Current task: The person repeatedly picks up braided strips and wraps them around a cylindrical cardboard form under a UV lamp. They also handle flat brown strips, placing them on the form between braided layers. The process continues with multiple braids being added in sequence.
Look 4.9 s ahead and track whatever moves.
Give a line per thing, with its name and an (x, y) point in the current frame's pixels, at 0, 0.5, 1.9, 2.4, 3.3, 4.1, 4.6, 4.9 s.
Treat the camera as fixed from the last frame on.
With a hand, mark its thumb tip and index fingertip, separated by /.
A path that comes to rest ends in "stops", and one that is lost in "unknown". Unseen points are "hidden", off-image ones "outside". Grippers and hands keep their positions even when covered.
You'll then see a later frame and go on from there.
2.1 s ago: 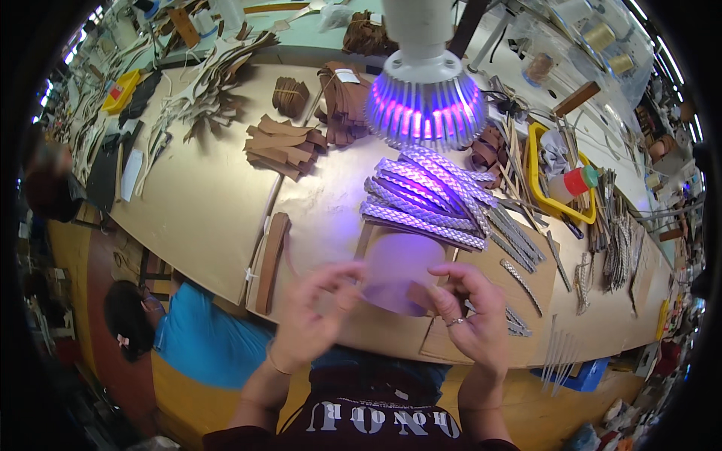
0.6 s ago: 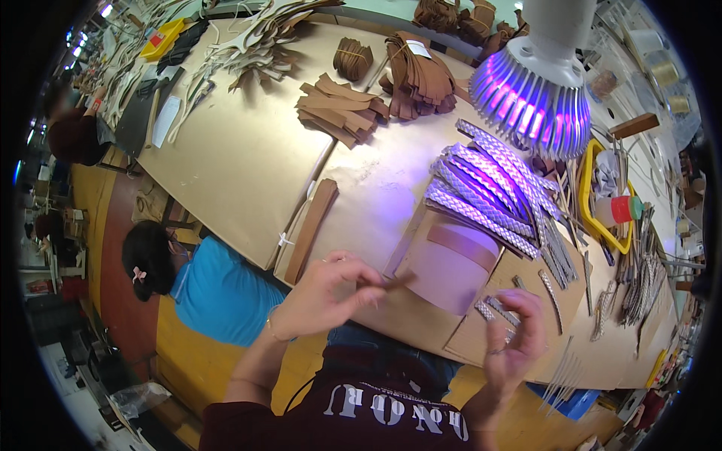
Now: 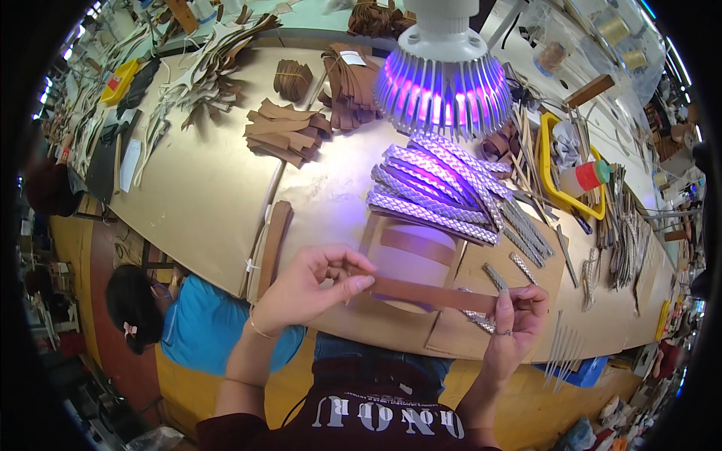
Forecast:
flat brown strip: (434, 295) (425, 272) (414, 271) stops
flat brown strip: hidden hidden (278, 255) (268, 252) (273, 256) (406, 301) (399, 298) (387, 295)
left hand: (369, 284)/(374, 271) (380, 258)/(377, 247) (291, 218)/(291, 209) (260, 268)/(258, 261) (192, 386)/(194, 388) (356, 281)/(353, 269) (352, 284)/(348, 275) (334, 275)/(332, 249)
right hand: (501, 296)/(518, 294) (500, 286)/(514, 284) (441, 290)/(448, 284) (278, 251)/(293, 217) (270, 241)/(278, 228) (446, 317)/(444, 325) (434, 306)/(428, 317) (431, 305)/(437, 304)

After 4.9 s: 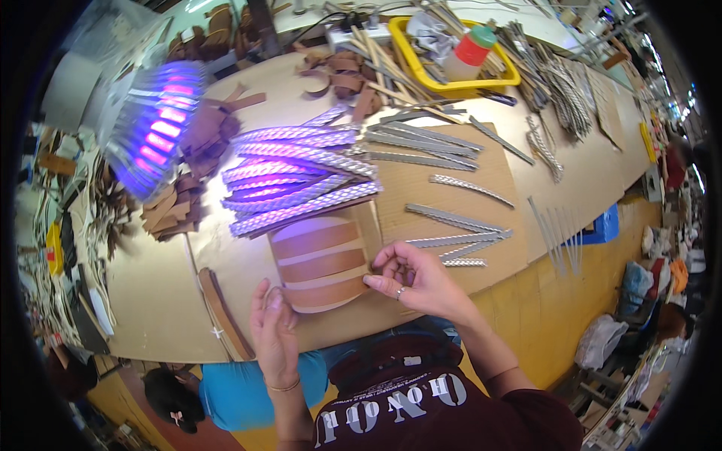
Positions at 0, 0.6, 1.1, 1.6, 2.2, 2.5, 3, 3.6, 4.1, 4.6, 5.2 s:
silver braided strip: (473, 187) (473, 187) (464, 180) (399, 238) (332, 262) (311, 267) (294, 259) (295, 249) (309, 254) (283, 203) (341, 198)
left hand: (274, 302)/(262, 280) outside outside/(315, 436) (361, 253)/(322, 188) (291, 255)/(290, 220) (262, 255)/(265, 227) (208, 259)/(209, 232) (207, 260)/(207, 235) (264, 268)/(238, 220) (254, 257)/(228, 214) (273, 268)/(259, 224)
right hand: (373, 279)/(382, 272) (459, 219)/(468, 205) (474, 189)/(479, 184) (427, 244)/(420, 247) (370, 264)/(368, 257) (347, 273)/(346, 261) (357, 269)/(343, 241) (359, 254)/(346, 212) (380, 283)/(371, 228) (332, 213)/(328, 200) (359, 152)/(371, 117)

